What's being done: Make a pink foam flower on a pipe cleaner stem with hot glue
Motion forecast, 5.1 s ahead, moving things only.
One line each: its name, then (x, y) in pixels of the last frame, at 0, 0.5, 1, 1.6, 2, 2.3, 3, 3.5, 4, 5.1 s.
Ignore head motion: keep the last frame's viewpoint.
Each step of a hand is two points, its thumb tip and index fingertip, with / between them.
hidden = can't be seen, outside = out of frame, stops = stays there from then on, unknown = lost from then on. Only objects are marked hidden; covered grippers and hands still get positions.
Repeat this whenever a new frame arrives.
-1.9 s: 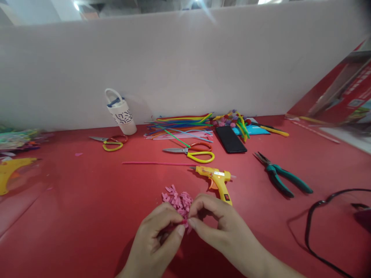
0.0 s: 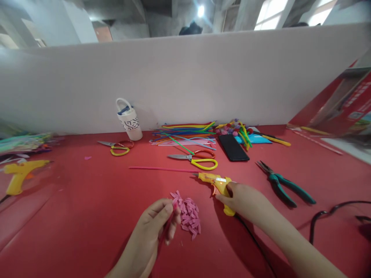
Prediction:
yellow hot glue gun: (221, 185) (228, 169) (222, 206) (221, 213) (220, 213) (221, 213) (223, 184) (214, 181) (218, 183) (218, 183)
pink pipe cleaner stem with foam flower head: (174, 209) (171, 205) (169, 203) (170, 206) (170, 206) (170, 206) (168, 202) (170, 204) (173, 208) (177, 209)
left hand: (173, 204)/(177, 214) (170, 200)/(175, 211) (166, 199)/(171, 210) (169, 200)/(171, 214) (170, 201)/(171, 216) (170, 201)/(170, 217) (165, 198)/(171, 209) (167, 200)/(172, 212) (174, 203)/(177, 218) (179, 204)/(182, 216)
right hand: (219, 194)/(230, 198) (223, 183)/(221, 184) (213, 225)/(211, 225) (209, 223)/(206, 217) (206, 224)/(206, 221) (207, 222)/(207, 219) (219, 197)/(215, 192) (213, 190)/(216, 195) (201, 203)/(200, 208) (197, 205)/(193, 201)

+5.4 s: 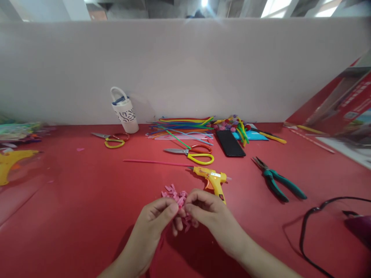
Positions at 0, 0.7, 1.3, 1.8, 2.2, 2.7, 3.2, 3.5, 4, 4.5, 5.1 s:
pink pipe cleaner stem with foam flower head: (176, 208) (172, 205) (171, 207) (171, 199) (177, 208) (181, 216) (182, 219) (182, 217) (182, 217) (182, 220) (184, 212)
pink foam petal: (184, 208) (184, 207) (184, 212) (191, 202) (189, 207) stops
left hand: (180, 204)/(185, 217) (185, 211)/(179, 209) (182, 212)/(177, 215) (172, 199)/(173, 207) (178, 205)/(177, 218) (180, 213)/(177, 222) (182, 218)/(179, 225) (181, 215)/(180, 224) (180, 216)/(181, 223) (181, 220)/(185, 226) (188, 217)/(185, 214)
right hand: (186, 206)/(188, 211) (186, 204)/(189, 212) (184, 209)/(188, 216) (192, 199)/(197, 205) (191, 204)/(194, 209) (189, 205)/(192, 211) (188, 207)/(191, 211) (191, 206)/(190, 210) (189, 212)/(195, 215) (192, 208)/(191, 213) (185, 214)/(188, 217)

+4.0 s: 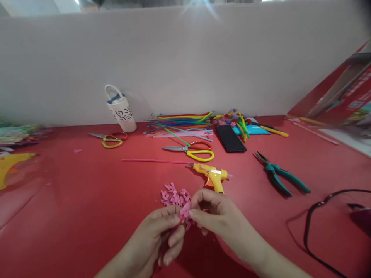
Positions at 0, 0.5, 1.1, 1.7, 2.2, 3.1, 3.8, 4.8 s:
pink foam petal: (187, 209) (188, 211) (187, 208) (184, 209) (184, 209) (184, 212) (185, 211) (187, 221)
left hand: (180, 215)/(181, 223) (181, 219)/(185, 226) (187, 217)/(184, 213) (179, 214)/(180, 216) (181, 217)/(183, 219) (182, 217)/(181, 220) (184, 215)/(181, 221) (178, 225)/(183, 227)
right hand: (189, 212)/(195, 215) (192, 207)/(191, 212) (185, 213)/(187, 216) (186, 208)/(191, 211) (188, 206)/(192, 213) (190, 208)/(191, 215) (191, 208)/(193, 215) (192, 215)/(197, 222)

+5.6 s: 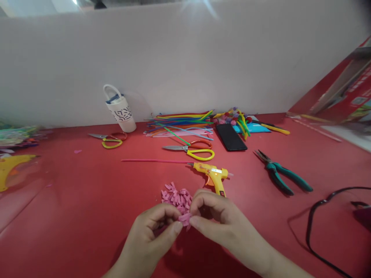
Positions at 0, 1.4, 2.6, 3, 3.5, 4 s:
yellow hot glue gun: (214, 172) (213, 162) (212, 208) (210, 207) stops
pink pipe cleaner stem with foam flower head: (181, 221) (168, 204) (157, 202) stops
left hand: (179, 222)/(182, 226) (167, 201)/(169, 215) (158, 192)/(157, 206) stops
right hand: (192, 220)/(196, 223) (211, 173)/(217, 174) (194, 217)/(188, 209) (193, 216)/(185, 210) (193, 215)/(190, 217) (193, 217)/(188, 218)

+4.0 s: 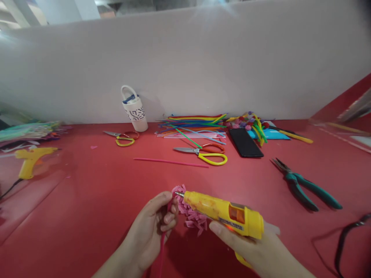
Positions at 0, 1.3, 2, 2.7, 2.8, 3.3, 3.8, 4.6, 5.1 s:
yellow hot glue gun: (230, 215) (231, 182) stops
pink pipe cleaner stem with foam flower head: (170, 204) (179, 200) (176, 206) (176, 209) (177, 210) (178, 202) (191, 211) (191, 212) (195, 217)
pink foam petal: hidden hidden (195, 218) (196, 218) (196, 219) (203, 210) (204, 213) (209, 216) (201, 221)
left hand: (172, 195)/(173, 205) (180, 197)/(180, 211) (197, 217)/(192, 217) (196, 215)/(187, 223) (197, 217)/(189, 223) (184, 202)/(188, 211) (198, 215)/(201, 227) (196, 218)/(197, 233) (197, 220)/(205, 240)
right hand: (210, 223)/(204, 223) (204, 203)/(202, 206) (202, 219)/(199, 224) (197, 216)/(200, 225) (197, 215)/(200, 224) (206, 205)/(210, 213) (206, 211)/(211, 218) (214, 211)/(219, 217) (204, 215)/(208, 225)

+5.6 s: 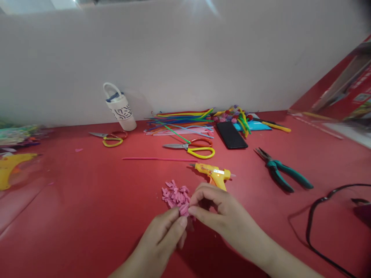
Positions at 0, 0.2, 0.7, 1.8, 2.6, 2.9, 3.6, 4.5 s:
pink pipe cleaner stem with foam flower head: (183, 212) (183, 212) (183, 219) (188, 225) stops
left hand: (187, 215)/(187, 238) (188, 214)/(182, 238) (185, 223)/(185, 245) (182, 228)/(186, 238) (180, 227)/(185, 236) (181, 225)/(183, 237) (182, 227)/(184, 240) (183, 224)/(188, 228)
right hand: (190, 207)/(191, 214) (191, 207)/(193, 215) (197, 214)/(189, 217) (202, 220)/(191, 225) (202, 223)/(186, 228) (199, 207)/(192, 212) (198, 217)/(200, 221) (196, 217)/(201, 222)

